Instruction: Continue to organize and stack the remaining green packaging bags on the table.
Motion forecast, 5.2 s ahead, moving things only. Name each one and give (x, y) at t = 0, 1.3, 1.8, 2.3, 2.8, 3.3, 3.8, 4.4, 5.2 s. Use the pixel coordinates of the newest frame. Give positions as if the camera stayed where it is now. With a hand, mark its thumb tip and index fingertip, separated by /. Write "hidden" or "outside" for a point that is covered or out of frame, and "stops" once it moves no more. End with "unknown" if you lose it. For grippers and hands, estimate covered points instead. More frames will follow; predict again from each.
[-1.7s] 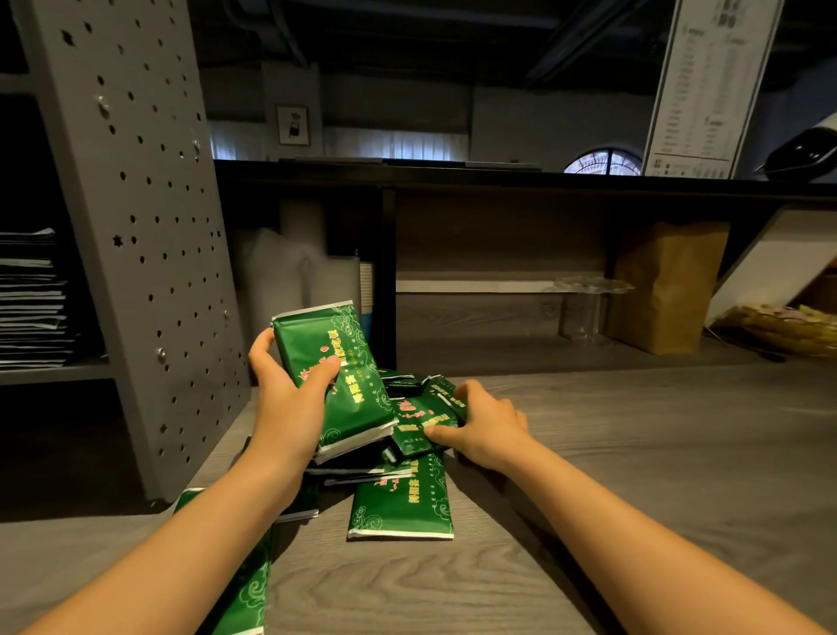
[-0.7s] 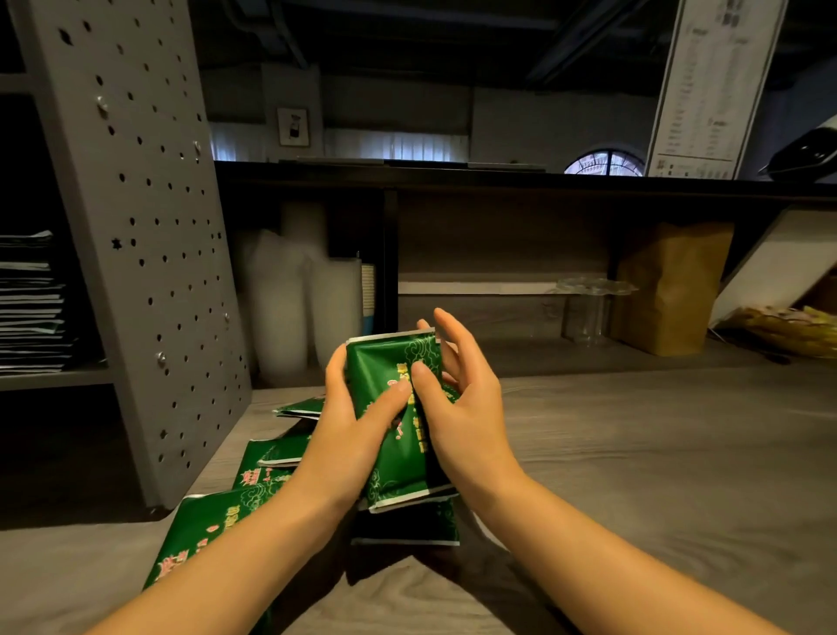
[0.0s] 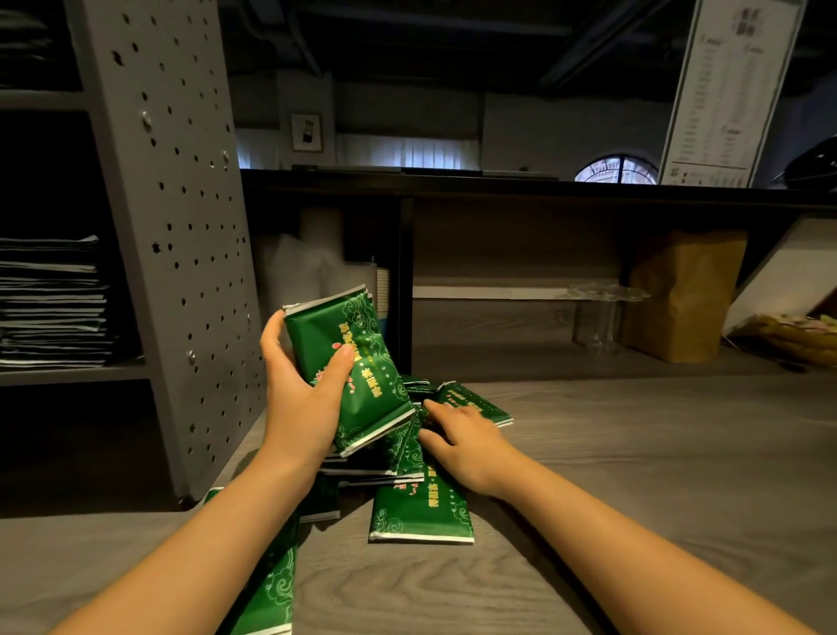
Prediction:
stack of green packaging bags: (349, 371) (367, 382) (361, 395) (380, 403) (377, 399) (368, 392) (365, 389) (374, 408) (373, 400)
green packaging bag: (416, 439) (494, 370) (428, 379) (382, 403) hidden hidden hidden hidden hidden
green packaging bag: hidden (432, 443) (432, 443) (432, 443) (432, 443) (427, 449) (436, 429) (455, 384) hidden
left hand: (348, 344)/(297, 303) (366, 357)/(338, 321) (354, 357)/(335, 338) (399, 370)/(337, 317) (380, 370)/(333, 309) (368, 363)/(323, 314) (363, 360)/(322, 319) (383, 375)/(332, 317) (375, 369)/(312, 308)
right hand: (421, 425)/(422, 393) (495, 368)/(498, 322) (424, 392)/(438, 332) (386, 421)/(407, 337) (439, 395)/(440, 366) (436, 427)/(453, 424) (450, 415)/(464, 400) (466, 352)/(468, 317) (442, 416)/(461, 379)

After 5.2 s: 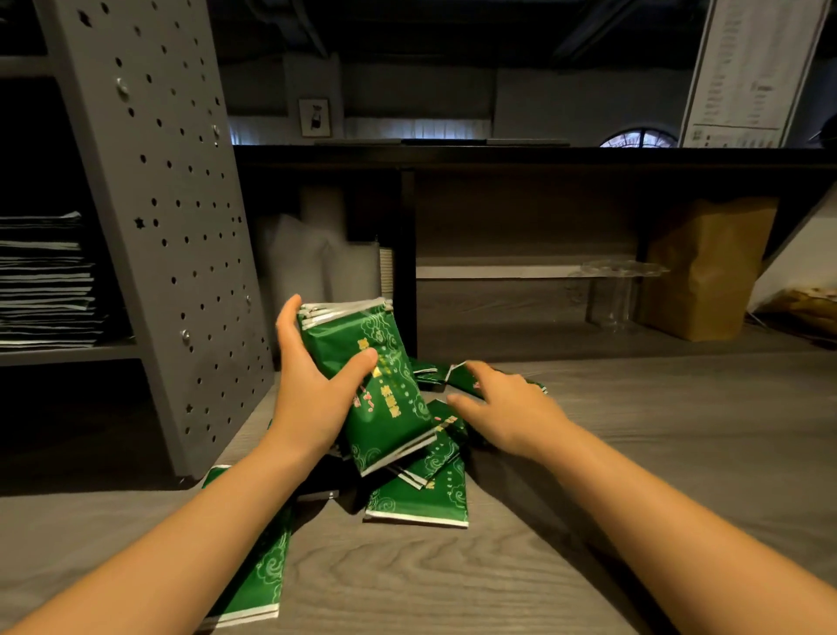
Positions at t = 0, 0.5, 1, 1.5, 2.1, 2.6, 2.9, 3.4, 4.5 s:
stack of green packaging bags: (369, 384) (359, 390) (372, 411) (398, 409) (465, 397) (553, 482) (561, 529) (540, 501) (552, 497)
green packaging bag: (432, 448) (465, 385) (416, 401) (391, 413) hidden hidden hidden hidden hidden
left hand: (370, 352)/(304, 290) (363, 350)/(293, 294) (366, 345)/(342, 314) (402, 369)/(337, 300) (474, 340)/(448, 280) (524, 407)/(497, 355) (582, 431)/(486, 367) (594, 459)/(477, 361) (603, 475)/(515, 379)
right hand: (442, 399)/(462, 362) (467, 355)/(488, 310) (435, 358)/(446, 300) (419, 360)/(438, 303) (482, 332)/(532, 223) (532, 415)/(608, 308) (540, 544)/(619, 352) (526, 515)/(605, 317) (576, 374)/(578, 332)

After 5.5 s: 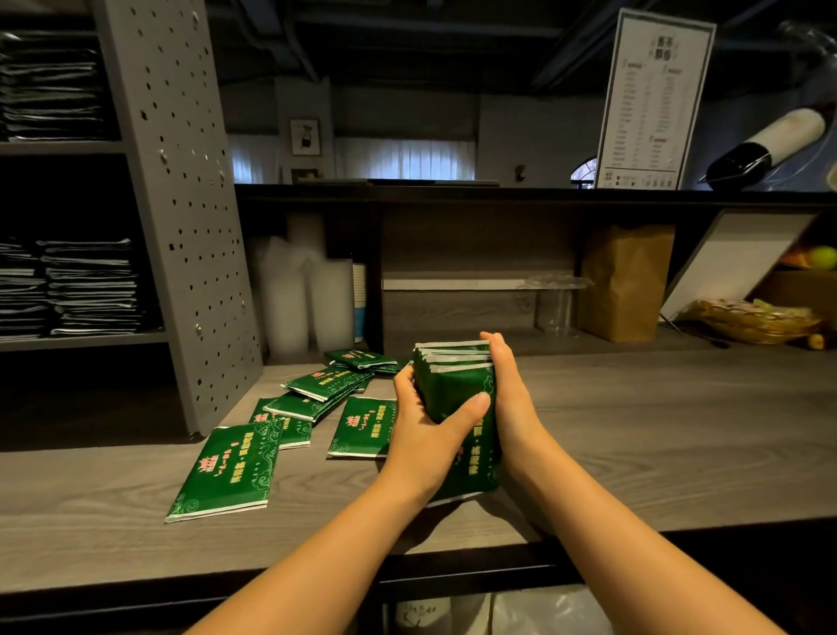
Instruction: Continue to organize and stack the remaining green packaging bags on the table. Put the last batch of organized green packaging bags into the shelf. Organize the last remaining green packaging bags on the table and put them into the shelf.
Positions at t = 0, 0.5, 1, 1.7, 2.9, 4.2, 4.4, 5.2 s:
stack of green packaging bags: (458, 416) (444, 394) (166, 186) outside outside outside outside hidden
left hand: (492, 403)/(438, 364) (457, 351)/(417, 337) (216, 199)/(211, 196) outside outside (199, 257)/(218, 260) (254, 332)/(268, 319) (369, 431)/(359, 407)
right hand: (474, 329)/(458, 338) (443, 382)/(433, 332) (219, 191)/(217, 196) outside outside (257, 273)/(259, 270) (319, 343)/(319, 334) (378, 426)/(381, 393)

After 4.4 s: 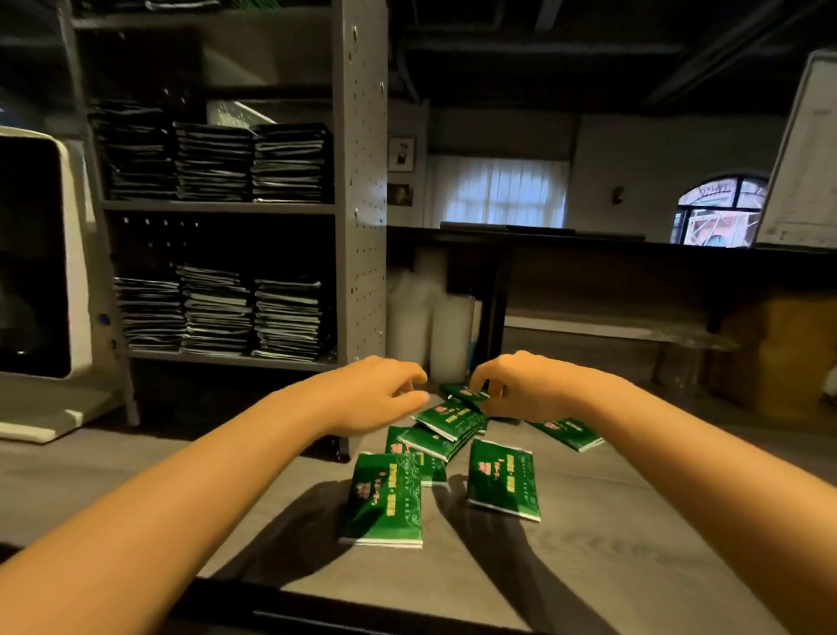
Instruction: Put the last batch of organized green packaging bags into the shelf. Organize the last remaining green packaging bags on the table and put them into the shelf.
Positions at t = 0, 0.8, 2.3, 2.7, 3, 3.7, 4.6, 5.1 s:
green packaging bag: (504, 478) (511, 491) (482, 428) (486, 426) (478, 421) (443, 381) (464, 403) (470, 410)
green packaging bag: (570, 432) (570, 432) (557, 456) (572, 452) (528, 407) hidden hidden hidden
green packaging bag: (466, 395) (466, 395) hidden hidden hidden (482, 407) (516, 445) (534, 411)
left hand: (431, 393)/(433, 376) (501, 491)/(484, 459) (477, 410)/(471, 368) (480, 408)/(477, 381) (475, 400)/(481, 383) (435, 374)/(424, 325) (456, 391)/(451, 354) (462, 392)/(451, 360)
right hand: (477, 405)/(471, 393) (511, 488)/(506, 449) (558, 458)/(578, 439) (557, 443)/(560, 421) (528, 402)/(521, 384) (489, 390)/(482, 385) (506, 455)/(522, 403) (532, 405)/(533, 381)

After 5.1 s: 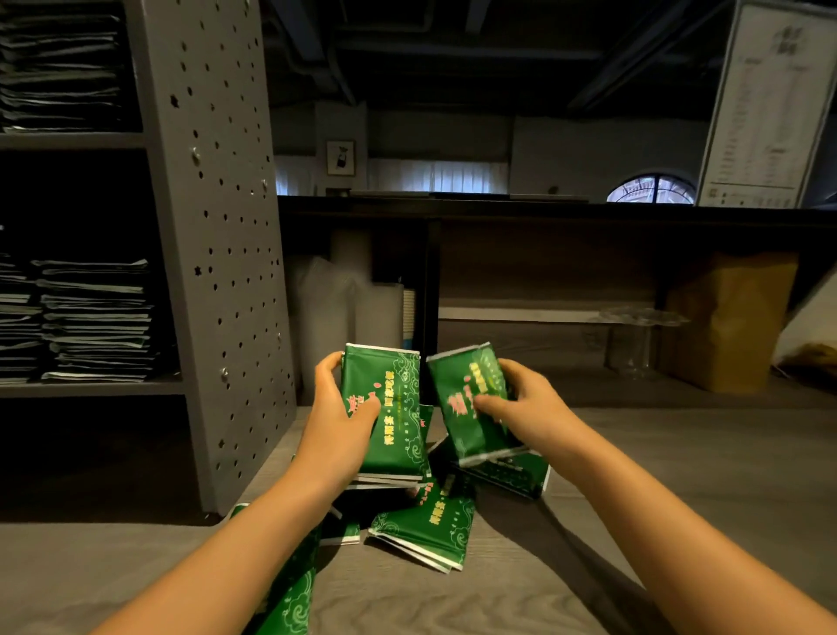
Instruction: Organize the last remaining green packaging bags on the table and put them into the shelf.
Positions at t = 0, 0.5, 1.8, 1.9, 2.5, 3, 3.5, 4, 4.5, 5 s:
green packaging bag: (385, 414) (366, 396) (380, 414) (386, 417) (387, 413) (344, 396) (351, 405) (368, 412) (400, 415) (339, 383)
green packaging bag: (475, 405) (413, 397) hidden hidden hidden hidden hidden hidden hidden hidden
green packaging bag: (513, 471) (513, 471) (484, 399) (470, 387) (390, 415) hidden hidden hidden hidden hidden
green packaging bag: (429, 521) (429, 521) (429, 521) (429, 521) (429, 521) (431, 508) (435, 475) (445, 404) (409, 418) hidden
left hand: (377, 389)/(360, 347) (379, 369)/(374, 333) (376, 393)/(350, 348) (379, 394)/(351, 350) (391, 389)/(350, 333) (343, 371)/(306, 322) (349, 378)/(318, 331) (371, 379)/(352, 335) (410, 393)/(370, 326) (344, 365)/(302, 288)
right hand: (472, 397)/(474, 367) (413, 395)/(416, 350) (502, 373)/(488, 375) (497, 364)/(481, 352) (392, 411)/(416, 354) (443, 497)/(446, 428) (452, 459)/(451, 420) (455, 373)/(462, 327) (433, 386)/(448, 338) (384, 466)/(373, 439)

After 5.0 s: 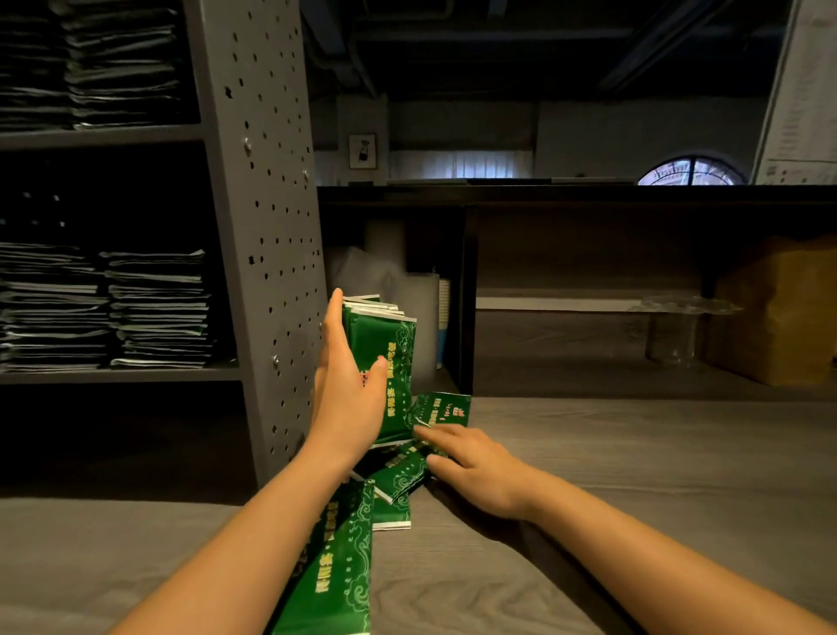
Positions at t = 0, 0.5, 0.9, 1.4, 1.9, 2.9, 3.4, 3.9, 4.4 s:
green packaging bag: (379, 372) (378, 378) (383, 388) (404, 398) (452, 407) (382, 389) (379, 384) (386, 387) (383, 390)
green packaging bag: (399, 471) (429, 489) (484, 403) (522, 371) (481, 400) hidden hidden hidden hidden
green packaging bag: (442, 410) (442, 410) (442, 410) (442, 410) (453, 418) (464, 427) (476, 442) (453, 432) (456, 415)
left hand: (383, 354)/(342, 277) (379, 360)/(330, 294) (384, 364)/(333, 306) (404, 367)/(364, 319) (452, 365)/(421, 323) (384, 361)/(326, 303) (385, 357)/(338, 303) (391, 358)/(348, 306) (387, 361)/(350, 320)
right hand: (423, 455)/(410, 428) (429, 486)/(447, 414) (491, 385)/(512, 325) (521, 343)/(528, 314) (461, 361)/(509, 293) (458, 412)/(469, 386) (482, 443)/(448, 419) (429, 454)/(469, 417) (465, 411)/(474, 407)

